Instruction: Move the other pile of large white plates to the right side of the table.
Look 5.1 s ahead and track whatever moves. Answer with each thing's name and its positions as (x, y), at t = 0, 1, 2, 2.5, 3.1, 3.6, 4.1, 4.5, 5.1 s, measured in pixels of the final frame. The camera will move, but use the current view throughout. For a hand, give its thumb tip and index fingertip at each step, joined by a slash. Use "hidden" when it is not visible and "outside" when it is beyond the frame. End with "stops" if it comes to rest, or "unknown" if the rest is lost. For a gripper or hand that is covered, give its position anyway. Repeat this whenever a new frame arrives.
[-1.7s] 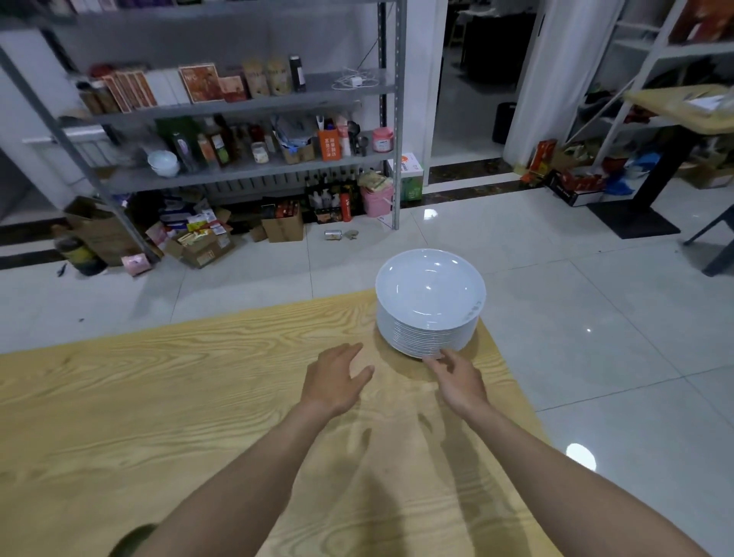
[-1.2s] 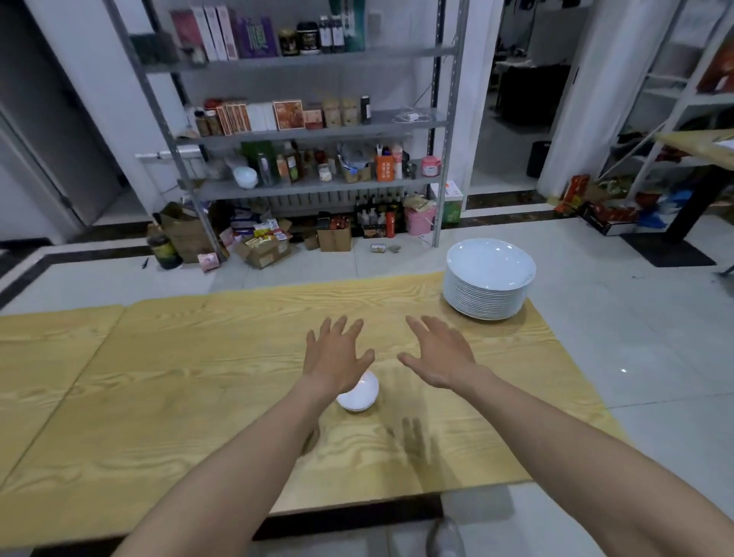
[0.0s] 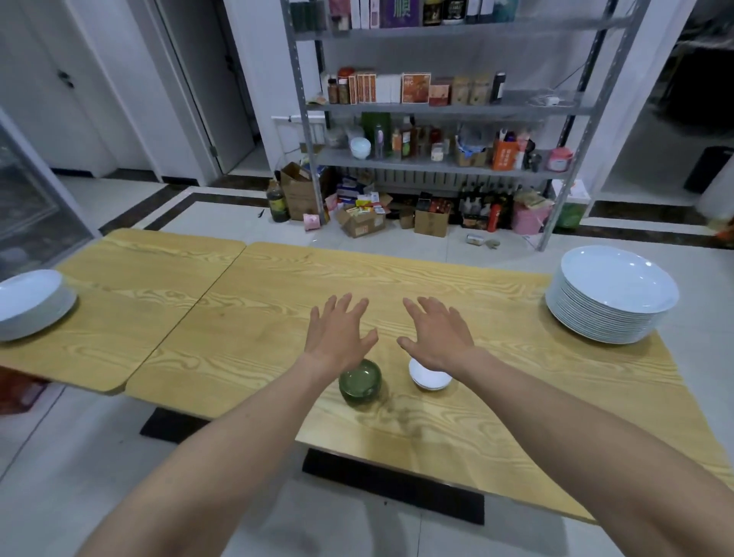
short stack of large white plates: (31, 303) (31, 303) (31, 303) (31, 303) (23, 305) (20, 303) (37, 276) (110, 277) (265, 316)
left hand: (375, 327)/(363, 294) (140, 328)/(128, 300) (6, 296)/outside outside outside outside outside (61, 288)/(76, 265) (223, 329)/(238, 295)
right hand: (398, 333)/(407, 293) (174, 335)/(184, 294) (27, 300)/(33, 271) outside/(26, 278) (15, 306)/(32, 289) (16, 310)/(35, 293) (25, 288)/(48, 271) (98, 293)/(119, 276) (258, 337)/(286, 319)

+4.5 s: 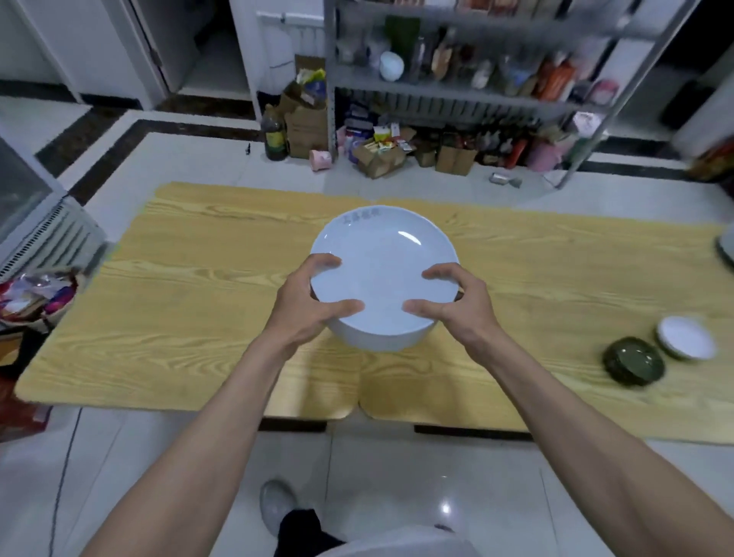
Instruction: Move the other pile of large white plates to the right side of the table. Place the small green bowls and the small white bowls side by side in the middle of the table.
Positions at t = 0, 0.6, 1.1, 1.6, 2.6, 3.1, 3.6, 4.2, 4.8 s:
short stack of large white plates: (384, 276) (691, 323) outside outside (710, 244) stops
left hand: (361, 305)/(342, 263) (685, 349)/(656, 299) outside outside (705, 257)/(685, 234) (702, 250)/(679, 235) outside/(708, 230) outside (687, 359)/(665, 331)
right hand: (404, 305)/(421, 277) (724, 355)/outside outside outside (729, 264)/outside (731, 257)/(730, 247) outside outside outside

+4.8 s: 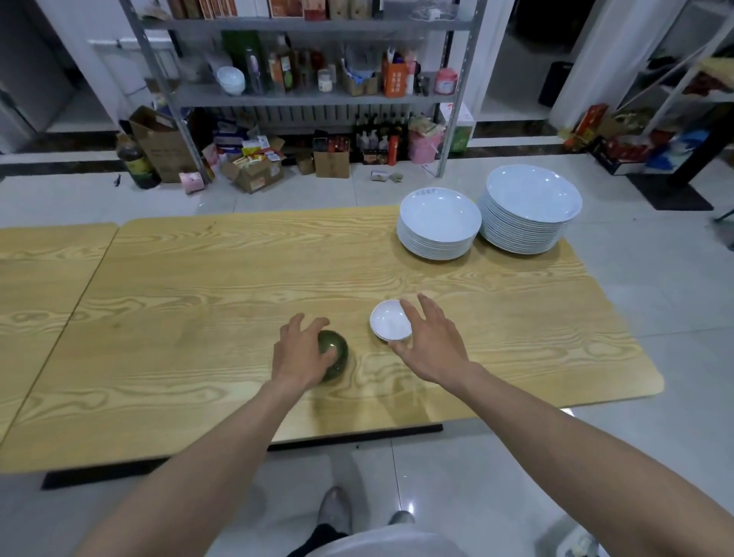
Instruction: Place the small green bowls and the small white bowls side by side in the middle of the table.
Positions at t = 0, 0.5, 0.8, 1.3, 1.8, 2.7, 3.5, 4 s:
small green bowls: (328, 354) (326, 353) (326, 355) (324, 353) (306, 306) (320, 245) (326, 233) (327, 234)
small white bowls: (392, 320) (392, 320) (395, 320) (393, 322) (390, 287) (380, 249) (372, 239) (371, 237)
left hand: (332, 347)/(324, 320) (318, 365)/(320, 349) (323, 364)/(321, 349) (322, 363)/(318, 345) (304, 316)/(299, 298) (319, 250)/(314, 237) (326, 237)/(321, 228) (324, 236)/(323, 229)
right hand: (392, 337)/(405, 296) (400, 341)/(407, 317) (399, 332)/(407, 322) (400, 336)/(402, 322) (397, 302)/(401, 284) (383, 256)/(390, 247) (374, 244)/(382, 236) (370, 238)/(378, 237)

